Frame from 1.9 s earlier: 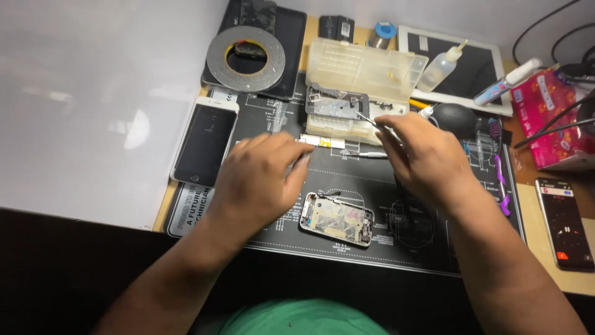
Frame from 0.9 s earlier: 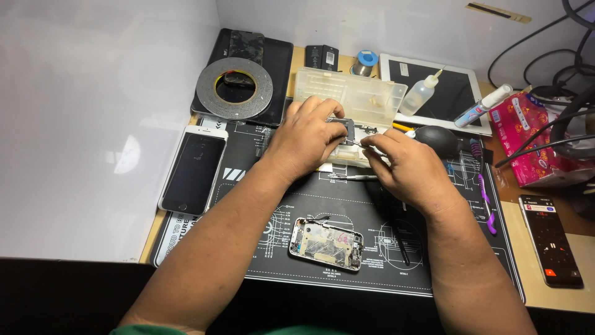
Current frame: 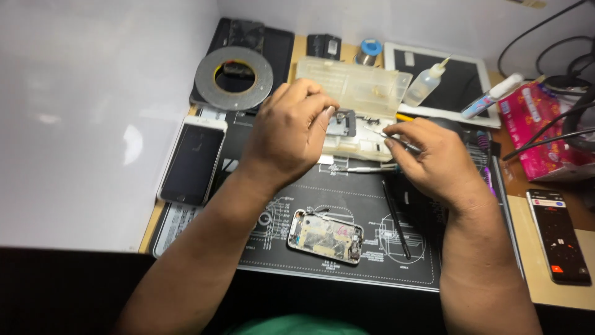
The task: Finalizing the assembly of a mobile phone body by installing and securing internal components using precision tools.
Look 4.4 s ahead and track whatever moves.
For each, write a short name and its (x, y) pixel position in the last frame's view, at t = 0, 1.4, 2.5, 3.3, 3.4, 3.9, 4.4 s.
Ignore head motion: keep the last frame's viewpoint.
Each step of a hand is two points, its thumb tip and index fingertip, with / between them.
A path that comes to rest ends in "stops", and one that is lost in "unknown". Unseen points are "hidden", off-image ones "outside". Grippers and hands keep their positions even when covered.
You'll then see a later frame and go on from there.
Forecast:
opened phone body: (325, 236) (308, 255) (307, 254) (316, 276) (317, 276) (317, 277) (312, 264)
red-capped screwdriver: (392, 140) (331, 245) (329, 242) (381, 236) (386, 235) (387, 234) (390, 219)
left hand: (330, 108)/(334, 111) (293, 236)/(292, 219) (291, 234)/(294, 212) (323, 233)/(316, 238) (323, 234)/(314, 240) (310, 229)/(315, 234) (311, 234)/(313, 231)
right hand: (391, 140)/(385, 130) (328, 254)/(333, 238) (335, 252)/(336, 247) (386, 246)/(386, 243) (389, 244)/(390, 240) (392, 247)/(395, 236) (389, 229)/(387, 217)

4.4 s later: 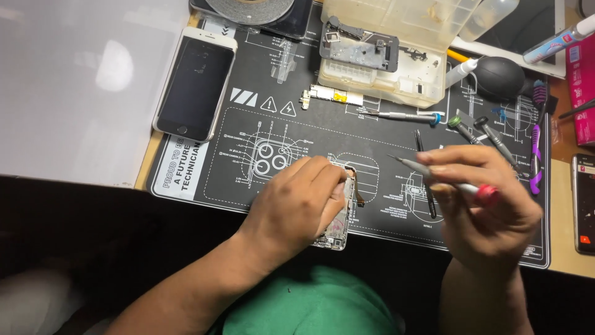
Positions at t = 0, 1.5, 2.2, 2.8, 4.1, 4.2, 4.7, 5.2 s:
opened phone body: (338, 219) (334, 200) stops
red-capped screwdriver: (442, 177) (388, 182) (375, 182) (372, 183) (374, 176) (377, 176) (375, 175) (382, 173)
left hand: (338, 185)/(341, 183) (342, 219)/(342, 193) (340, 213)/(342, 194) (340, 217)/(343, 193) stops
right hand: (439, 188)/(438, 175) (383, 183)/(405, 170) (372, 185)/(383, 172) (370, 192)/(384, 169) (360, 192)/(392, 165) (372, 184)/(391, 165) (368, 190)/(391, 161) (377, 178)/(403, 155)

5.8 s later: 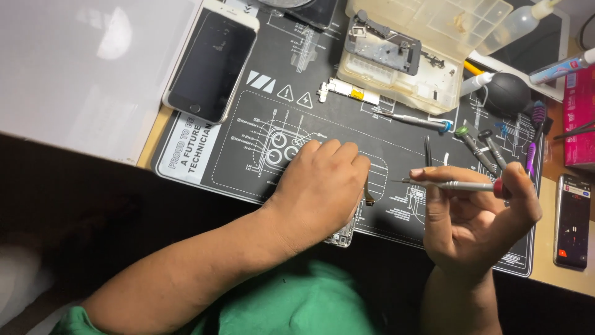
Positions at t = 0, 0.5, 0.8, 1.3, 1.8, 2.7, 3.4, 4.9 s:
opened phone body: (344, 231) (341, 229) (341, 228) (344, 220) (348, 205) (372, 208) (377, 206) (370, 198)
red-capped screwdriver: (456, 185) (479, 197) (477, 201) (472, 199) (464, 197) (398, 239) (405, 230) (455, 176)
black tweezers: (428, 154) (428, 154) (428, 154) (428, 154) (428, 154) (428, 154) (428, 154) (405, 181)
left hand: (347, 177)/(348, 184) (331, 173)/(350, 180) (342, 169)/(351, 182) (323, 170)/(345, 182) (335, 182)/(352, 175) (384, 242)/(394, 241) (386, 237)/(388, 242) (368, 204)/(382, 208)
right hand: (435, 186)/(508, 172) (450, 199)/(536, 188) (451, 201)/(536, 194) (448, 202)/(526, 189) (438, 201)/(515, 184) (400, 239)/(385, 232) (403, 229)/(389, 220) (402, 196)/(411, 192)

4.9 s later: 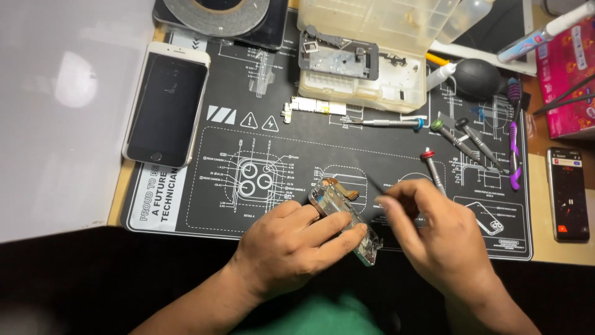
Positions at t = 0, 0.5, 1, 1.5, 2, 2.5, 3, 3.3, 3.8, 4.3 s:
black tweezers: (383, 192) (355, 204) (353, 202) (350, 200) (353, 201) (349, 199) stops
left hand: (345, 227)/(360, 228) (342, 225)/(352, 228) (343, 222)/(353, 228) (341, 222)/(351, 229) stops
right hand: (384, 205)/(392, 200) (361, 217)/(360, 206) (360, 215)/(359, 205) (358, 211)/(360, 205) (369, 210)/(366, 210) (360, 209)/(360, 208) (361, 207)/(361, 206) (361, 210)/(362, 207) (361, 207)/(360, 208) (361, 207)/(359, 198)

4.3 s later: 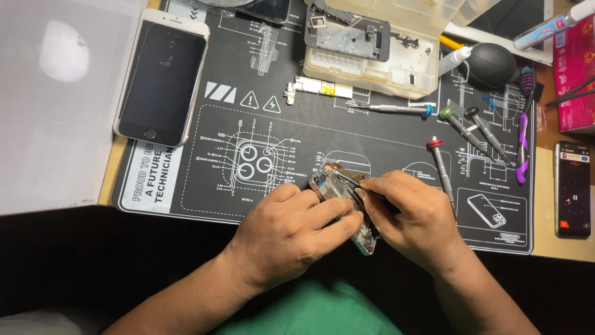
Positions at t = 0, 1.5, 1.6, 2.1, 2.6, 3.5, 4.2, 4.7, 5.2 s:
opened phone body: (344, 205) (336, 198) (335, 198) (331, 192) (327, 186) (347, 209) stops
black tweezers: (351, 181) (353, 194) (351, 193) (349, 191) (348, 186) (307, 271) (348, 252) (323, 194) (320, 193)
left hand: (340, 207)/(350, 218) (335, 238)/(352, 212) (331, 245)/(352, 213) (348, 227)/(347, 212) (344, 225)/(356, 194) (341, 221)/(344, 203) (350, 263)/(352, 241) (312, 207)/(309, 199) (309, 205)/(304, 213)
right hand: (364, 195)/(363, 185) (365, 213)/(366, 212) (361, 212)/(362, 213) (364, 207)/(364, 210) (362, 204)/(357, 205) (400, 234)/(400, 207) (358, 239)/(353, 228) (491, 129)/(489, 115) (483, 130)/(489, 114)

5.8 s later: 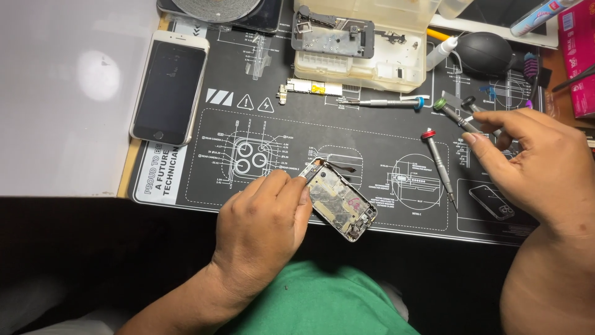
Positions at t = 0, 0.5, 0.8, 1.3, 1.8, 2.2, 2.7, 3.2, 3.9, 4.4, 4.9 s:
black-capped screwdriver: (473, 107) (473, 107) (473, 107) (478, 110) (365, 154) (331, 156) (294, 166) hidden hidden (294, 164) (329, 139)
left hand: (302, 188)/(298, 195) (305, 187)/(298, 195) (304, 188)/(298, 202) (303, 187)/(296, 206) (304, 192)/(296, 210) (301, 188)/(295, 211) (296, 194)/(293, 211) (305, 201)/(297, 209) (297, 193)/(290, 216) (303, 196)/(294, 213) (303, 191)/(293, 210)
right hand: (470, 135)/(476, 116) (472, 141)/(478, 121) (497, 125)/(505, 110) (479, 117)/(487, 116) (382, 163)/(403, 124) (351, 160)/(354, 135) (327, 174)/(312, 148) (325, 160)/(288, 143) (314, 171)/(290, 156) (317, 179)/(295, 145) (348, 150)/(348, 106)

